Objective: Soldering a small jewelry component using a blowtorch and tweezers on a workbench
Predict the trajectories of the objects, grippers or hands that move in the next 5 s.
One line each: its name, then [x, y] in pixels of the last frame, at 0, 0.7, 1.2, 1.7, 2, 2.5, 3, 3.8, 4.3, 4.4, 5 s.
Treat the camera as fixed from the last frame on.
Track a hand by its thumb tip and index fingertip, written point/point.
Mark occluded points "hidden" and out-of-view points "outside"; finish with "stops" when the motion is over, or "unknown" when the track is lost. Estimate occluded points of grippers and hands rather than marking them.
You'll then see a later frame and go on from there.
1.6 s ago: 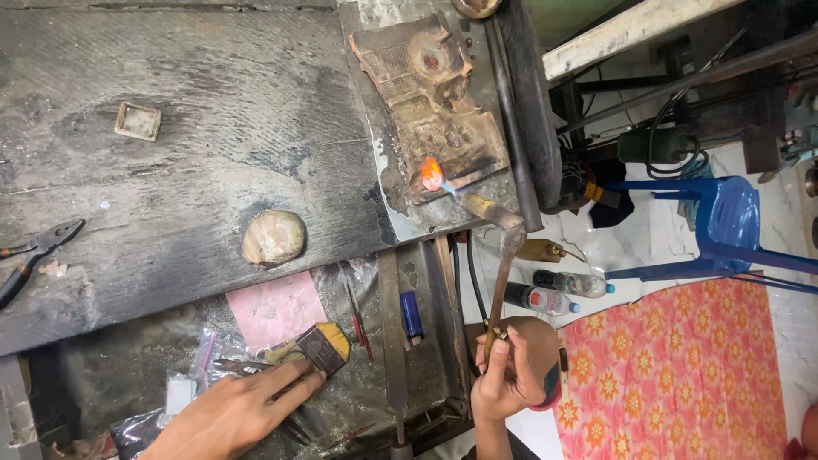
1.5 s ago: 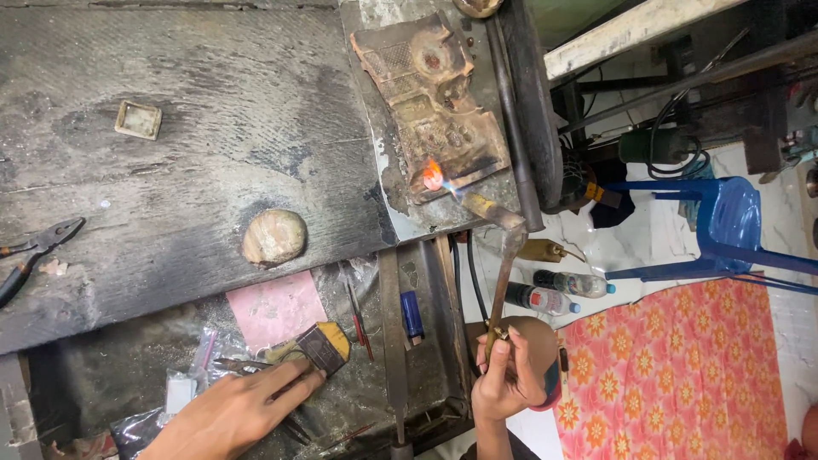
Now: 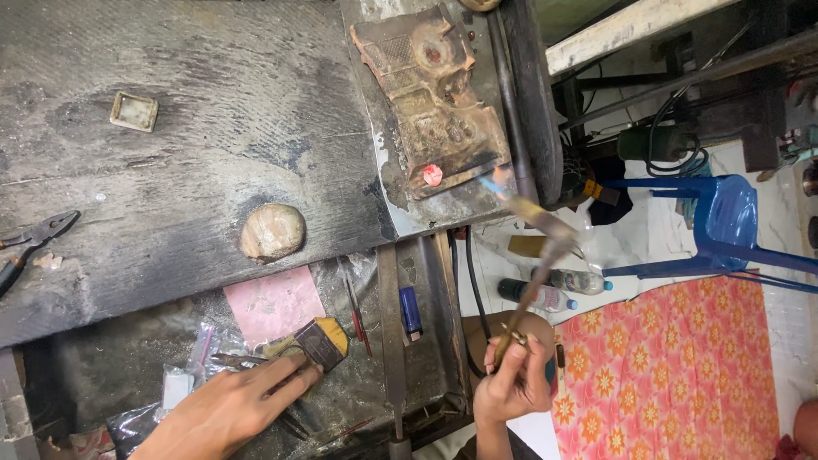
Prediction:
brass blowtorch: [528, 296] [496, 285] [497, 290] [495, 285] [495, 287] [493, 285] [494, 286] [491, 284] [497, 277] [515, 263] [547, 52]
right hand: [518, 346]/[515, 336] [500, 337]/[505, 324] [501, 341]/[505, 330] [499, 338]/[506, 326] [499, 339]/[503, 326] [497, 337]/[503, 325] [499, 338]/[504, 327] [497, 338]/[502, 325] [501, 335]/[503, 321] [516, 325]/[506, 316] [549, 82]/[593, 43]

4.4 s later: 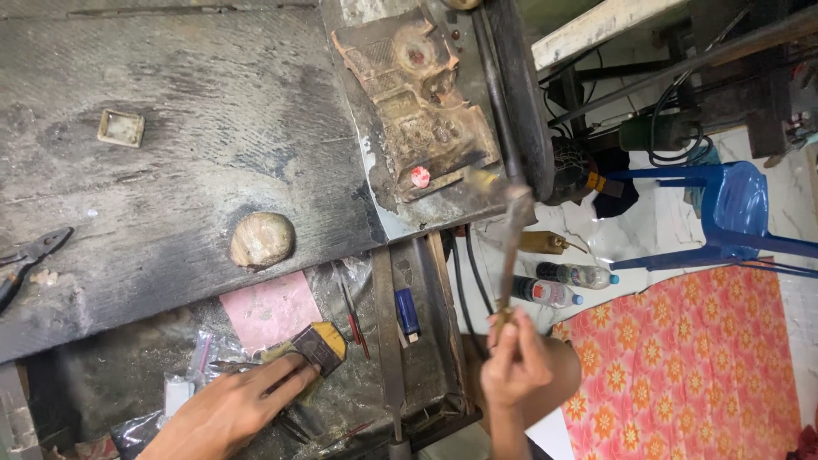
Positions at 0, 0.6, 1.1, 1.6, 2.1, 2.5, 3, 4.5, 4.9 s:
brass blowtorch: [509, 262] [526, 49] [520, 58] stops
metal tweezers: hidden hidden hidden hidden hidden hidden [378, 322] [439, 247] [448, 211]
long flat metal file: [389, 341] [389, 341] [389, 341] [389, 341] [389, 341] [389, 341] [418, 323] [410, 336] [410, 336]
left hand: [250, 410]/[314, 366] [246, 410]/[305, 369] [261, 420]/[304, 393] [249, 448]/[301, 422] [243, 443]/[284, 425] [229, 430]/[275, 397] [124, 398]/[130, 356] [185, 389]/[196, 363] [179, 380]/[192, 355]
right hand: [512, 324]/[501, 315] [535, 78]/[575, 38] [489, 123]/[495, 108] [104, 296]/[23, 297] [99, 343]/[11, 337] [343, 340]/[335, 308] [397, 333]/[396, 321] [429, 246]/[428, 233] [447, 213]/[449, 213]

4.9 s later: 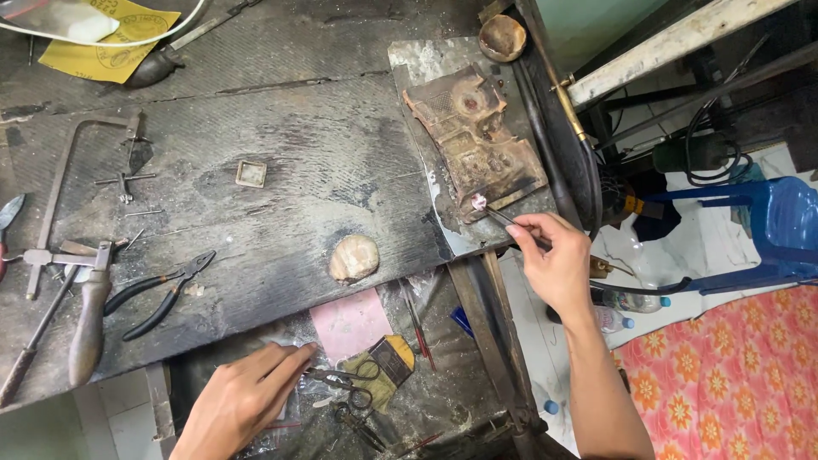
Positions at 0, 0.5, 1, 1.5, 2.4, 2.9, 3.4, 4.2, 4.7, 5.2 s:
small silver ring: [478, 202] [469, 206] [468, 205] [469, 206] [454, 222] [375, 225] outside outside outside outside
metal tweezers: [514, 226] [492, 234] [494, 232] [508, 230] [481, 242] [387, 255] outside hidden hidden hidden
left hand: [298, 373]/[308, 351] [295, 374]/[307, 350] [297, 376]/[308, 350] [297, 375]/[308, 351] [296, 376]/[307, 350] [294, 377]/[307, 356] [279, 371]/[280, 360] [248, 392]/[230, 421] [273, 395]/[259, 409] [281, 379]/[279, 387]
right hand: [513, 228]/[514, 228] [495, 236]/[499, 234] [494, 240]/[501, 234] [502, 233]/[511, 227] [480, 251]/[486, 239] [409, 268]/[404, 259] [2, 347]/[1, 330] outside outside outside

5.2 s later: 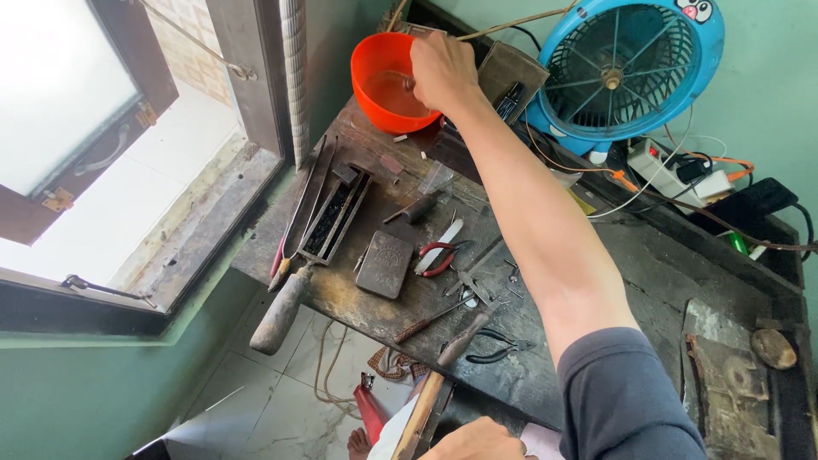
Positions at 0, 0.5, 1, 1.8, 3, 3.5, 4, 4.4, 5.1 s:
small silver ring: [408, 86] [540, 229] outside outside [686, 441] [679, 459] outside outside outside
metal tweezers: hidden [572, 270] [693, 370] outside [736, 429] stops
left hand: outside outside outside/[553, 458] outside [702, 452]/[707, 441] outside/[681, 447] outside/[679, 450] outside outside
right hand: [426, 79]/[429, 76] [565, 268]/[573, 272] outside outside [688, 450]/[698, 440] outside outside outside outside

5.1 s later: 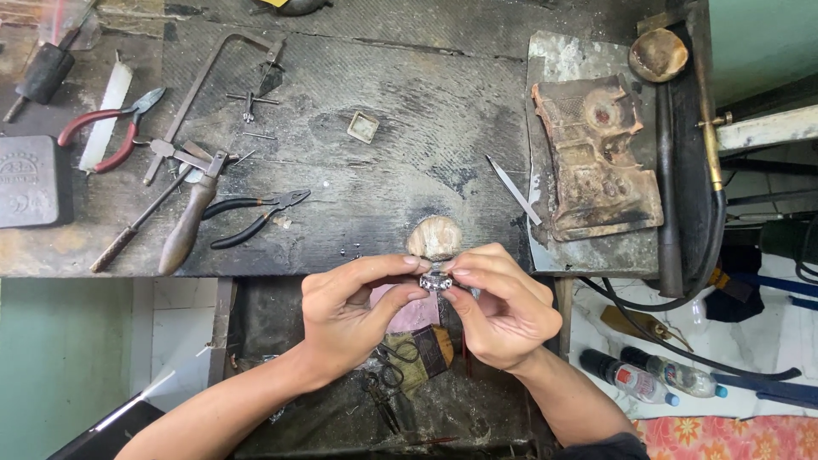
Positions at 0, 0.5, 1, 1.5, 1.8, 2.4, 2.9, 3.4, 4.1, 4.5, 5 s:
left hand: [425, 284]/[414, 262] [426, 293]/[412, 270] [424, 287]/[414, 266] [427, 283]/[434, 264] [427, 283]/[436, 263] [426, 283]/[438, 263] [428, 283]/[434, 264] [428, 280]/[438, 267] [429, 278]/[431, 274] [427, 273]/[424, 274] [424, 271]/[421, 268]
right hand: [441, 282]/[452, 276] [447, 283]/[454, 279] [445, 285]/[455, 279] [433, 291]/[452, 274] [430, 294]/[449, 273] [426, 296]/[445, 272] [428, 289]/[442, 278] [426, 285]/[444, 282] stops

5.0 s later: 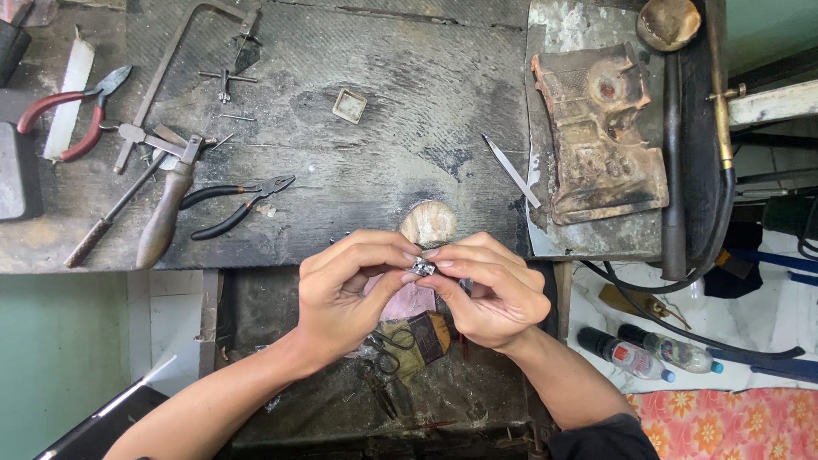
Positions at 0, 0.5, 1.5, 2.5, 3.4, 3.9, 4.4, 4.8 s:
small silver ring: [423, 266] [419, 261] [420, 260] [426, 256] [425, 262] [419, 240] [419, 242] [416, 249]
left hand: [416, 261]/[412, 259] [408, 266]/[402, 249] [413, 259]/[410, 257] [413, 261]/[419, 239] [411, 247]/[432, 233] [408, 252]/[412, 227] stops
right hand: [419, 272]/[435, 270] [417, 274]/[432, 264] [421, 264]/[434, 265] [423, 263]/[436, 258] [414, 273]/[435, 250] [415, 247]/[429, 232] [416, 251]/[430, 235] [419, 246]/[428, 252]

